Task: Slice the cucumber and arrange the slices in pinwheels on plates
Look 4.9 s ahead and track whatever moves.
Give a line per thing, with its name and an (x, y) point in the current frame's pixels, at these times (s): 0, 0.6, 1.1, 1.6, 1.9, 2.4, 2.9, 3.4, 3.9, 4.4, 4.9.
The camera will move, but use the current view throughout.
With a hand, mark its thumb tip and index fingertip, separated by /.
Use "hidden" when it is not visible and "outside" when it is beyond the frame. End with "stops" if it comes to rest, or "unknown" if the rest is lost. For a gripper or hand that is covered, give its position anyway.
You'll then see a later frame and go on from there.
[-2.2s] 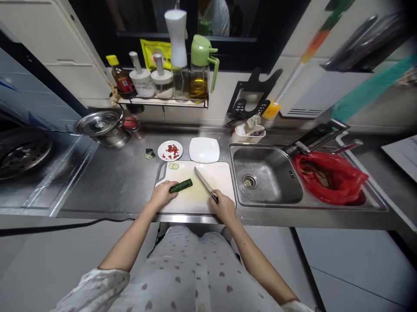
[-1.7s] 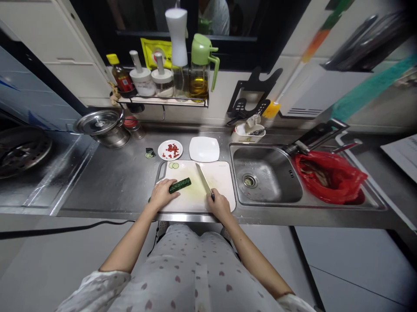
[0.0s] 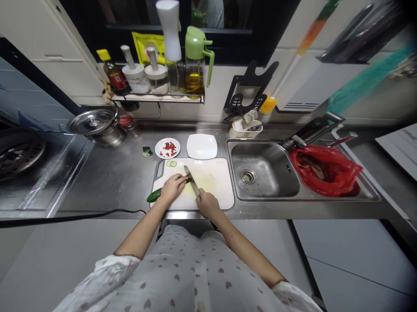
kitchen knife with black handle: (195, 186) (197, 190) (196, 190) (195, 190) (195, 189) (194, 188) (193, 187) (196, 193) (193, 187) (194, 190) (202, 195)
right hand: (201, 196)/(199, 195) (204, 202)/(202, 200) (203, 201)/(200, 200) (201, 199)/(199, 198) (200, 198)/(198, 196) (199, 198)/(197, 197) (198, 197)/(196, 194) (201, 202)/(200, 200) (198, 196)/(196, 194) (200, 199)/(198, 196) (207, 203)/(205, 201)

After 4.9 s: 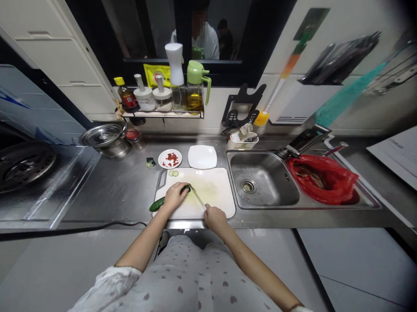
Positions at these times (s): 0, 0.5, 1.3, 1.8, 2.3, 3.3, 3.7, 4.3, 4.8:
kitchen knife with black handle: (203, 204) (212, 201) (212, 204) (211, 200) (212, 199) (212, 198) (212, 193) (202, 193) (198, 192)
thin cucumber slice: hidden (198, 187) (197, 189) (185, 173) (177, 173) stops
left hand: (187, 189)/(189, 184) (194, 186)/(194, 182) (196, 190)/(197, 187) (184, 173)/(181, 173) (175, 173)/(173, 172) (179, 174)/(178, 172) (176, 174)/(175, 172) (186, 188)/(187, 187) (187, 192)/(189, 186)
right hand: (208, 211)/(206, 210) (215, 210)/(214, 197) (215, 212)/(214, 200) (217, 210)/(216, 199) (217, 209)/(216, 198) (217, 207)/(216, 198) (216, 202)/(215, 200) (206, 200)/(206, 202) (203, 200)/(203, 202)

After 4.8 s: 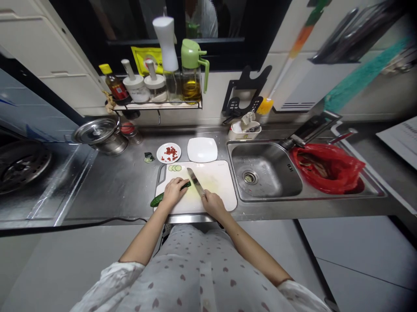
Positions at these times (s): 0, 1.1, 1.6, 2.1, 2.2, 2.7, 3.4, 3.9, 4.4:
right hand: (204, 195)/(204, 196) (204, 197)/(204, 198) (206, 201)/(204, 201) (205, 201)/(203, 201) (204, 200)/(202, 200) (207, 203)/(204, 202) (205, 199)/(202, 199) stops

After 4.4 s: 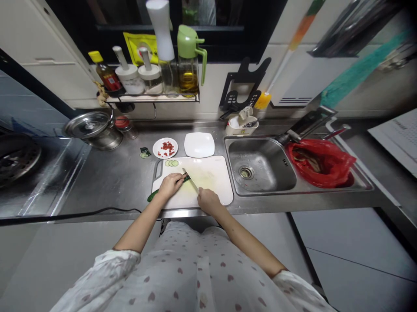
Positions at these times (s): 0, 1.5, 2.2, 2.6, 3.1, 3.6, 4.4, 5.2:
kitchen knife with black handle: (195, 185) (194, 186) (195, 187) (194, 187) (192, 184) (197, 193) (193, 188) (206, 194)
right hand: (201, 195)/(199, 194) (201, 194)/(198, 193) (200, 195)/(198, 194) (201, 195)/(198, 194) (198, 192)/(195, 191) (204, 201)/(201, 201) (199, 196)/(196, 193) (214, 203)/(211, 200)

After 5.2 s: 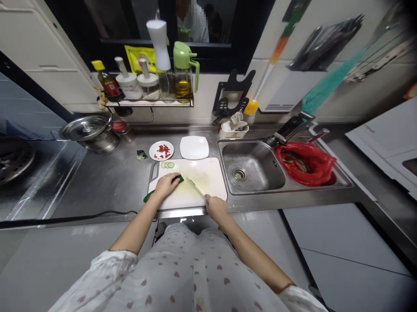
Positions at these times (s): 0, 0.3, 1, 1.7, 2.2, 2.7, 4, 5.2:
kitchen knife with black handle: (201, 193) (205, 191) (206, 192) (207, 188) (210, 187) (209, 186) stops
thin cucumber slice: hidden (194, 178) (190, 177) (179, 165) (178, 165) hidden (175, 165) (174, 164)
left hand: (179, 179)/(181, 175) (178, 175)/(179, 171) (189, 178)/(188, 175) (180, 164)/(177, 162) (179, 165)/(175, 163) unknown
right hand: (209, 201)/(206, 199) (209, 199)/(210, 189) (210, 201)/(209, 186) (212, 198)/(212, 185) (215, 196)/(215, 185) (214, 196)/(214, 185) (213, 195)/(213, 185) (211, 193)/(211, 189)

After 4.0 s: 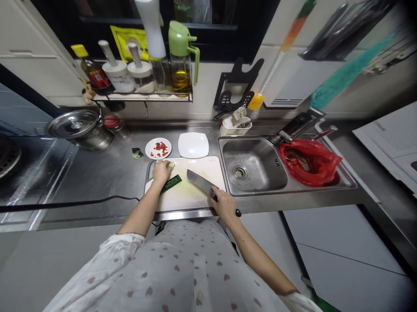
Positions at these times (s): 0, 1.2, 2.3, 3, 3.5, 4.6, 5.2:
kitchen knife with black handle: (208, 188) (206, 187) (195, 184) (189, 186) stops
left hand: (172, 167)/(170, 163) (172, 171)/(175, 168) (176, 178)/(177, 176) stops
right hand: (212, 197)/(212, 187) (210, 195)/(210, 190) (198, 190)/(200, 191) (194, 193)/(194, 194) (194, 195)/(193, 195) stops

